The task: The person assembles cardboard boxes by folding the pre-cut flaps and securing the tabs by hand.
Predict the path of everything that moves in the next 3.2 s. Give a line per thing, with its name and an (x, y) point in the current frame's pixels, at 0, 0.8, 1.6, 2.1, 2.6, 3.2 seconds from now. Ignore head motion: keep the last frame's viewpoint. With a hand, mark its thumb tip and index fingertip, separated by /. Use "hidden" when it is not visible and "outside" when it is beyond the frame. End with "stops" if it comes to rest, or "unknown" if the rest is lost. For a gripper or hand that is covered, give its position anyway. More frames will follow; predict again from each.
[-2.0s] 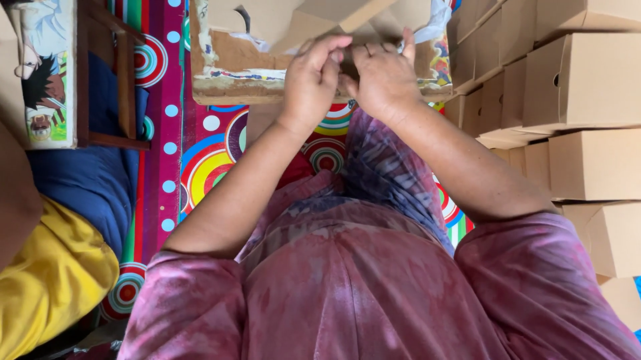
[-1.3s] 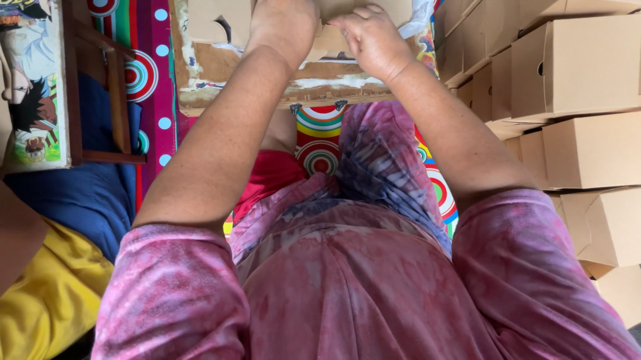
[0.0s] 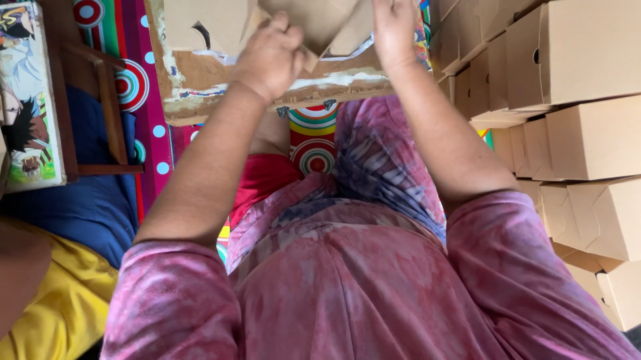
left hand: (296, 50)/(293, 51) (256, 17)/outside (305, 38)/(303, 40) (309, 34)/(301, 38) (310, 25)/(310, 26) (304, 26)/(309, 39)
right hand: outside outside (351, 28)/(321, 15) (332, 24)/(343, 22) unknown

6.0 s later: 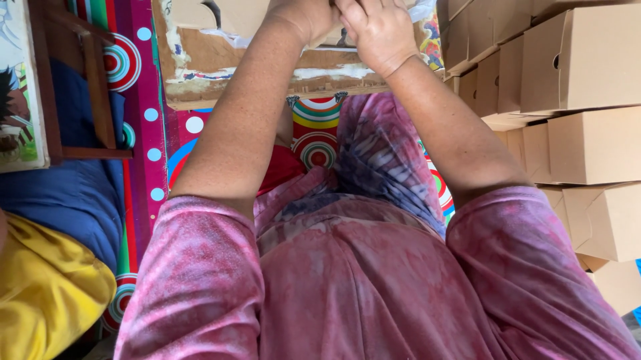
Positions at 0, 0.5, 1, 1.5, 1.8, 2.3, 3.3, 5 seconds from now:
brown cardboard box: (334, 15) (343, 15) (339, 18) (318, 11) (334, 22) (390, 29) (398, 31) outside
right hand: (342, 11)/outside (357, 13)/(361, 15) (336, 18)/(343, 0) (348, 32)/(337, 13) (348, 26)/outside (393, 19)/outside (446, 30)/(415, 7) (339, 10)/outside

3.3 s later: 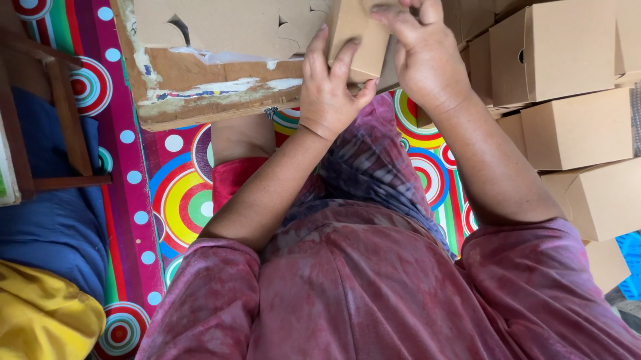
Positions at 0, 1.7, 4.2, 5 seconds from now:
brown cardboard box: (363, 38) (281, 10) (286, 4) (288, 7)
left hand: (374, 74)/(354, 39) (252, 5)/outside outside (262, 9)/outside
right hand: (408, 34)/(375, 14) (302, 20)/(294, 2) unknown

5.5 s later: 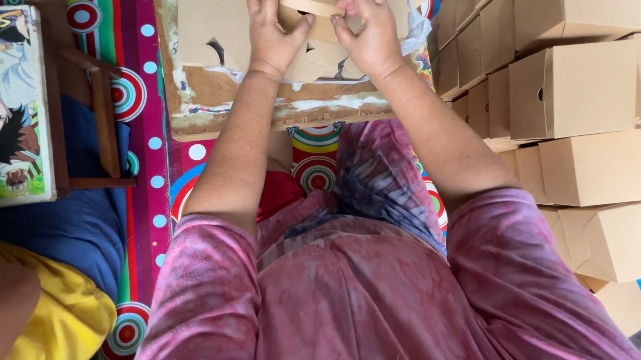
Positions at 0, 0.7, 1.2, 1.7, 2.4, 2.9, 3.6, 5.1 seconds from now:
brown cardboard box: (312, 16) (315, 21) (319, 21) (321, 22) (318, 15) (316, 17) (192, 18) (612, 201)
flat die-cut cardboard box blank: (232, 30) (232, 30) (232, 30) (232, 30) (232, 30) (232, 30) (232, 30) (269, 52)
left hand: (311, 16)/outside (312, 41)/(293, 3) (307, 33)/(297, 4) (316, 33)/(300, 6) (314, 36)/(300, 3) (292, 36)/(286, 5) (170, 49)/(137, 33) (343, 95)/(315, 37)
right hand: (336, 18)/(338, 9) (343, 30)/(347, 28) (353, 28)/(348, 10) (360, 31)/(349, 18) (357, 18)/(351, 6) (346, 36)/(341, 16) (237, 50)/(246, 9) outside

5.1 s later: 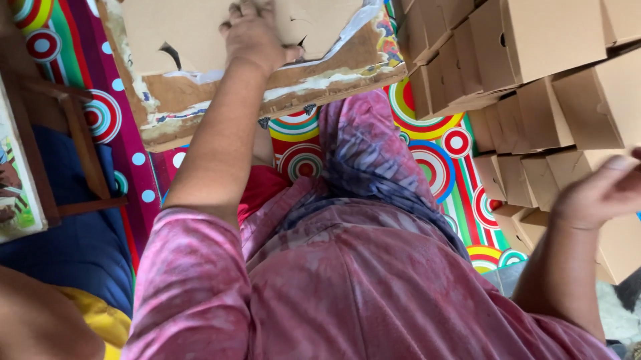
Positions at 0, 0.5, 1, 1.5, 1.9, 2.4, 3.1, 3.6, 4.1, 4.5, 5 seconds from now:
flat die-cut cardboard box blank: (225, 22) (225, 25) (230, 24) (237, 36) (260, 62) (233, 71) (261, 55) (256, 42) (265, 35) (262, 40) (259, 35)
left hand: (303, 53)/(266, 1) (293, 53)/(263, 26) (282, 42)/(262, 11) (258, 66)/(257, 71) (269, 171)/(253, 120) (211, 143)/(224, 111) (244, 119)/(237, 84) (230, 67)/(221, 70) (216, 50)/(205, 64) (186, 50)/(180, 45) (215, 70)/(216, 60)
right hand: (632, 161)/(631, 148) (312, 141)/(303, 131) (330, 155)/(327, 143) (333, 116)/(341, 87) (320, 113)/(309, 115) (305, 90)/(300, 71) (287, 100)/(275, 99) (266, 68)/(256, 53) (236, 49)/(253, 53) (228, 99)/(212, 73) (224, 73)/(219, 56)

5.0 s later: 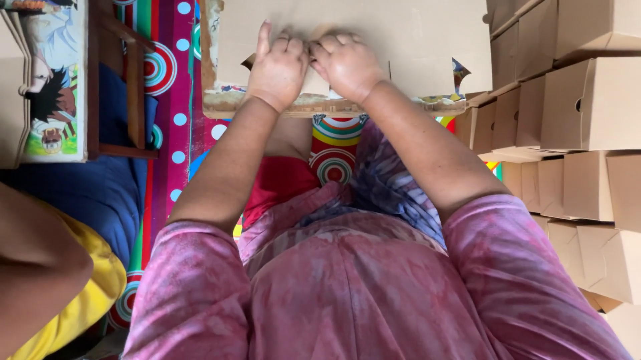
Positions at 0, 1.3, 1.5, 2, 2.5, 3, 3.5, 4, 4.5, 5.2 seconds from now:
flat die-cut cardboard box blank: (356, 35) (389, 41) (364, 46) (357, 34) (346, 20) (340, 22) (341, 26) (352, 29) (357, 24) (362, 23)
left hand: (302, 57)/(305, 47) (340, 76)/(359, 44) (300, 72)/(318, 54) (317, 55)/(298, 55) (323, 37)/(317, 14) (352, 81)/(344, 50) (343, 79)/(334, 49) (332, 65)/(315, 38) (375, 86)/(388, 71) (396, 64)/(402, 42)
right hand: (311, 62)/(311, 45) (365, 72)/(358, 69) (361, 133)/(366, 78) (393, 80)/(400, 84) (392, 32)/(408, 17) (364, 64)/(354, 50) (368, 74)/(365, 54) (440, 109)/(445, 63) (427, 54)/(443, 72) (437, 60)/(435, 60)

